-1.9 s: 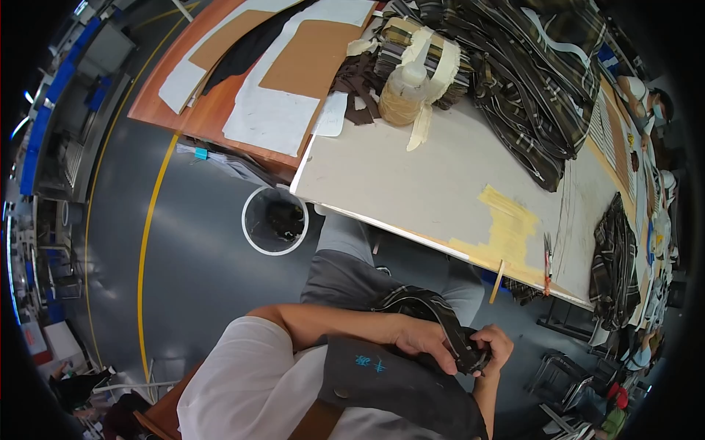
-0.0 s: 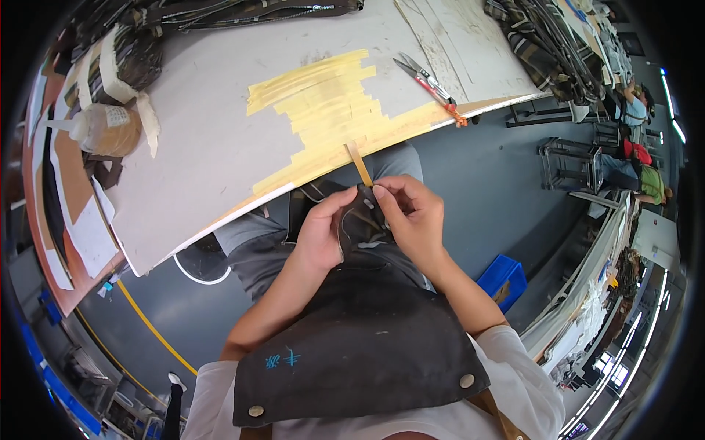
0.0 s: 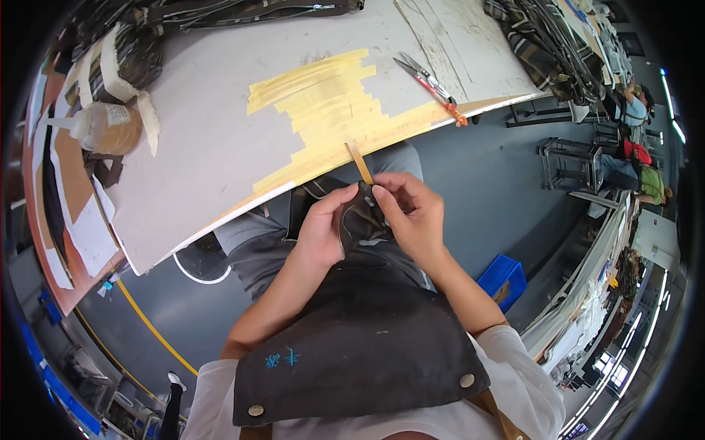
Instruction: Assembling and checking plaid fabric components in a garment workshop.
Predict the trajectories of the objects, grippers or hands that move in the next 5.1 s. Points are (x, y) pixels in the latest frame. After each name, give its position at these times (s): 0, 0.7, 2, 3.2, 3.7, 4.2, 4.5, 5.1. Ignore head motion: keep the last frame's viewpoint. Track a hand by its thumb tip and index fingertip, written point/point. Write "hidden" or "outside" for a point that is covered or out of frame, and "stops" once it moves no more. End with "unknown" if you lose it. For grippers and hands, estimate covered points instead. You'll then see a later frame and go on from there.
olive plaid fabric pouch with brown strap: (361, 220) (369, 206) (373, 226) (378, 229) (389, 237) (373, 218) stops
left hand: (351, 187)/(370, 186) (352, 160)/(356, 171) (354, 185)/(357, 186) (365, 201)/(358, 203) (383, 211)/(374, 216) (347, 179)/(329, 152) (353, 177)/(349, 158) (357, 180)/(358, 174)
right hand: (380, 191)/(379, 186) (378, 222)/(385, 211) (369, 186)/(370, 173) (365, 162)/(366, 161) (361, 168)/(364, 162) (362, 159)/(366, 161) (369, 182)/(371, 176) (364, 194)/(375, 167)

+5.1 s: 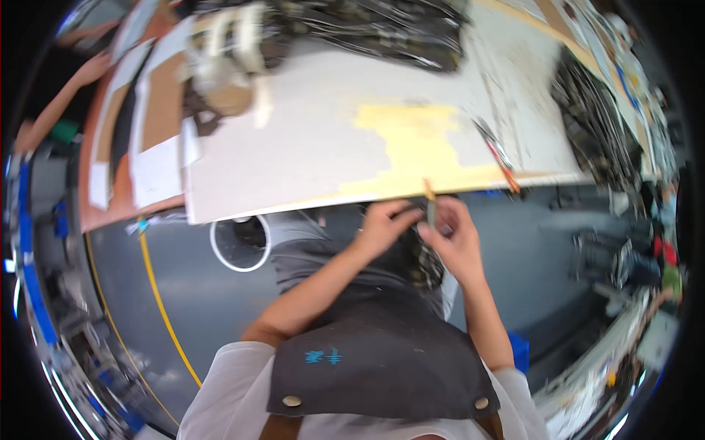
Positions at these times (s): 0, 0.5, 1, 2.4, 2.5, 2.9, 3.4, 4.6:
olive plaid fabric pouch with brown strap: (423, 251) (428, 274) (425, 285) (380, 276) (383, 274) (396, 293) (428, 292) (466, 311)
left hand: (416, 216)/(418, 212) (413, 272)/(410, 254) (398, 304)/(414, 269) (342, 265)/(392, 243) (345, 266)/(395, 247) (365, 274)/(407, 258) (409, 290)/(431, 271) (474, 299)/(480, 294)
right hand: (422, 227)/(436, 208) (455, 291)/(458, 276) (457, 294)/(450, 278) (393, 287)/(396, 272) (389, 287)/(395, 268) (391, 286)/(392, 265) (440, 304)/(452, 287) (509, 303)/(516, 289)

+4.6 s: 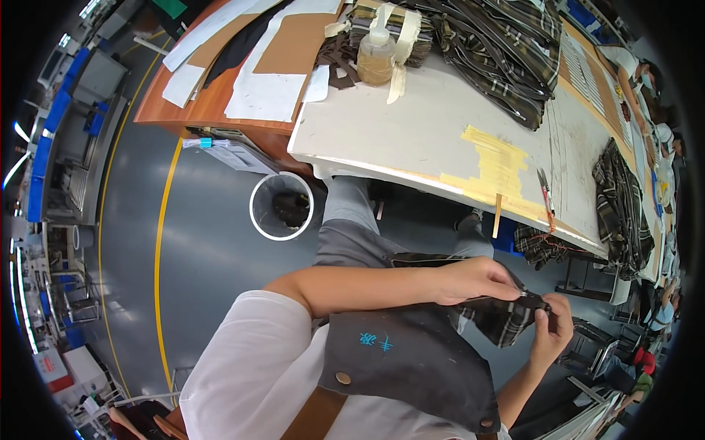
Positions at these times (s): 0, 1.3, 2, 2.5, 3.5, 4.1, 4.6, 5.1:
olive plaid fabric pouch with brown strap: (501, 311) (468, 269) (469, 262) (460, 263) (466, 261) (468, 254) (476, 261) (477, 268)
left hand: (516, 294)/(516, 297) (467, 258)/(478, 268) (466, 254)/(478, 261) (461, 242)/(469, 255) (471, 230)/(480, 242) (475, 215)/(483, 228) (477, 231)/(482, 229) (478, 213)/(482, 228)
right hand: (537, 310)/(542, 301) (488, 270)/(494, 265) (488, 262)/(489, 259) (483, 254)/(483, 254) (492, 249)/(490, 250) (495, 233)/(493, 237) (495, 261)/(500, 259) (491, 225)/(490, 223)

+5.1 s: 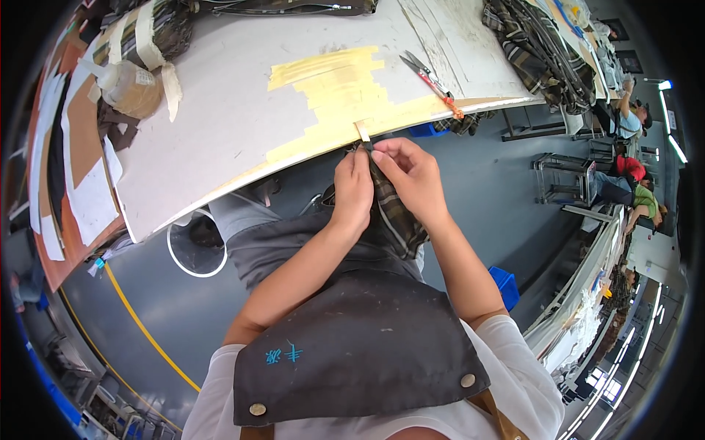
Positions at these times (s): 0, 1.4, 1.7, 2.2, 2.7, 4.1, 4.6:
olive plaid fabric pouch with brown strap: (390, 207) (374, 206) (382, 206) (380, 210) (378, 215) (381, 206) (382, 200)
left hand: (358, 145)/(374, 155) (347, 126)/(355, 116) (360, 165)/(359, 155) (370, 163)/(367, 159) (378, 159)/(371, 159) (367, 157)/(361, 155) (358, 158)/(354, 157)
right hand: (377, 154)/(377, 151) (373, 183)/(380, 176) (380, 160)/(378, 157) (382, 157)/(378, 159) (389, 150)/(389, 155) (375, 155)/(375, 152) (376, 153)/(377, 148)

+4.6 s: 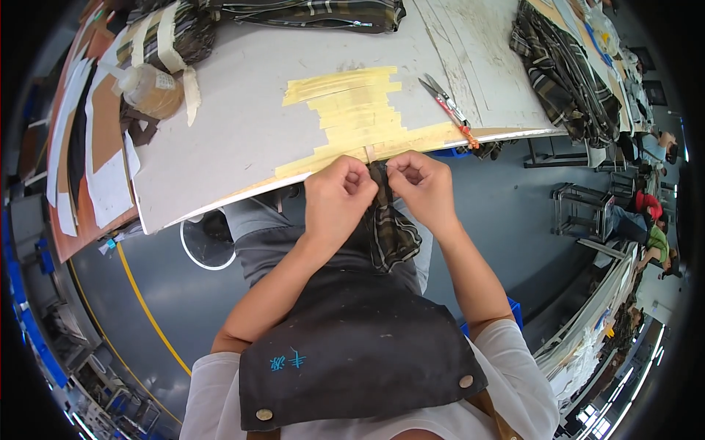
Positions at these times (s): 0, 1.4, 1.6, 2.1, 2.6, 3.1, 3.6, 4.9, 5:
olive plaid fabric pouch with brown strap: (388, 222) (390, 224) (386, 222) (382, 224) (381, 221) (379, 221) (374, 223) (378, 230) (379, 234)
left hand: (368, 178)/(364, 176) (369, 180)/(363, 173) (367, 186)/(348, 174) (366, 180)/(371, 172) (367, 179)/(369, 167) (368, 181)/(370, 167) (358, 174)/(372, 171) stops
right hand: (387, 174)/(389, 169) (380, 164)/(383, 163) (377, 168)/(382, 163) (386, 189)/(390, 180) (385, 168)/(388, 169) (383, 170)/(385, 171) (386, 170)/(386, 172) (386, 204)/(389, 181) (381, 221)/(390, 191)

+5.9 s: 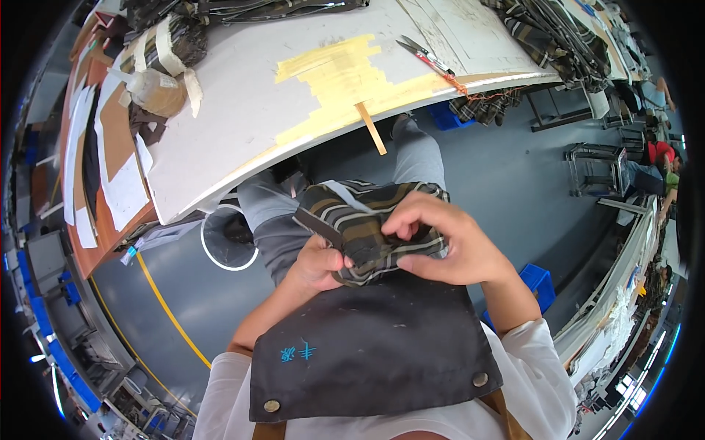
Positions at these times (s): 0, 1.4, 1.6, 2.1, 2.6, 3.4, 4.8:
olive plaid fabric pouch with brown strap: (369, 231) (358, 248) (375, 234) (368, 214) (352, 218) (353, 222) (370, 221)
red-handled thread snips: (427, 57) (427, 57) (427, 57) (412, 119) (388, 215) (384, 213) (433, 5)
left hand: (337, 265)/(366, 235) (286, 220)/(351, 206) (288, 220)/(341, 201) (294, 193)/(327, 181) (300, 195)/(340, 184) (311, 206)/(358, 196) (349, 206)/(389, 182)
right hand: (403, 253)/(394, 234) (360, 224)/(351, 209) (402, 132)/(399, 122) (407, 99)/(397, 102) (384, 195)/(383, 232) (374, 197)/(384, 237) (384, 245)/(369, 183)

